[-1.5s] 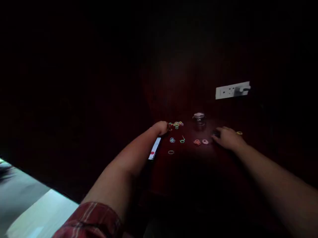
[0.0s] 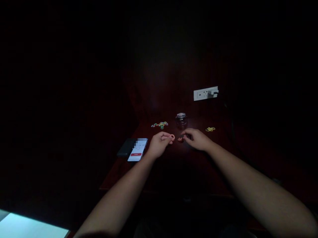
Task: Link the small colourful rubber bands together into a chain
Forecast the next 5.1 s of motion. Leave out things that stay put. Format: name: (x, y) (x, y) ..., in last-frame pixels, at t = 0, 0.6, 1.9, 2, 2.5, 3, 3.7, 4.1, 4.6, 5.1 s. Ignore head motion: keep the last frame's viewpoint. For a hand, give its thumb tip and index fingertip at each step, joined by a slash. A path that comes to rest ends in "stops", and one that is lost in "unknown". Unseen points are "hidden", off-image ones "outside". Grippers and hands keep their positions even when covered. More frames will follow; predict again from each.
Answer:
peach-pink rubber band: (172, 137) (179, 153) (182, 153) stops
left hand: (173, 138)/(172, 137) (179, 154)/(177, 153) (182, 162)/(180, 154) (183, 162)/(180, 155) (181, 158)/(181, 155) (179, 155)/(180, 155) (180, 157)/(180, 154) (181, 156)/(181, 155) (181, 157)/(181, 158) (182, 158)/(182, 158)
right hand: (184, 138)/(181, 137) (180, 157)/(177, 150) (180, 157)/(182, 156) (180, 157)/(182, 157) (180, 158)/(182, 157) (180, 158)/(181, 157) (181, 158)/(182, 158) (178, 159)/(181, 157) (181, 155)/(181, 157) (183, 153)/(183, 156)

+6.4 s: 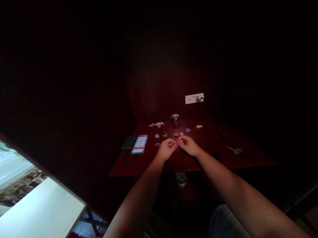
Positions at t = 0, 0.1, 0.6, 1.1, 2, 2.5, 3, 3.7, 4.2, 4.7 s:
peach-pink rubber band: (178, 141) (178, 142) (178, 143) (178, 143) (179, 148) (179, 149) (178, 148) (178, 147) (178, 147) (177, 144)
left hand: (177, 145)/(176, 144) (178, 146)/(177, 145) (178, 145)/(177, 144) (177, 145)/(176, 144) (176, 147)/(177, 150) (175, 148)/(176, 151) (175, 147)/(176, 150) (175, 147)/(176, 149) (174, 146)/(176, 148) (174, 144)/(174, 144)

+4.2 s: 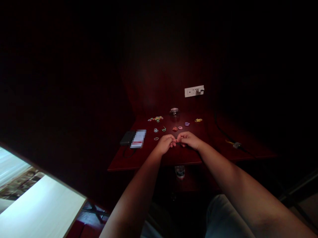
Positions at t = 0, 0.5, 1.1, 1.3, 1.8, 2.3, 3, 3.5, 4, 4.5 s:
left hand: (172, 140)/(175, 142) (173, 138)/(173, 137) (178, 140)/(175, 138) (177, 139)/(173, 137) (176, 138)/(175, 136) (177, 139)/(176, 139) (179, 142)/(177, 141) (179, 142)/(177, 141) (177, 139)/(175, 139) (178, 139)/(175, 139)

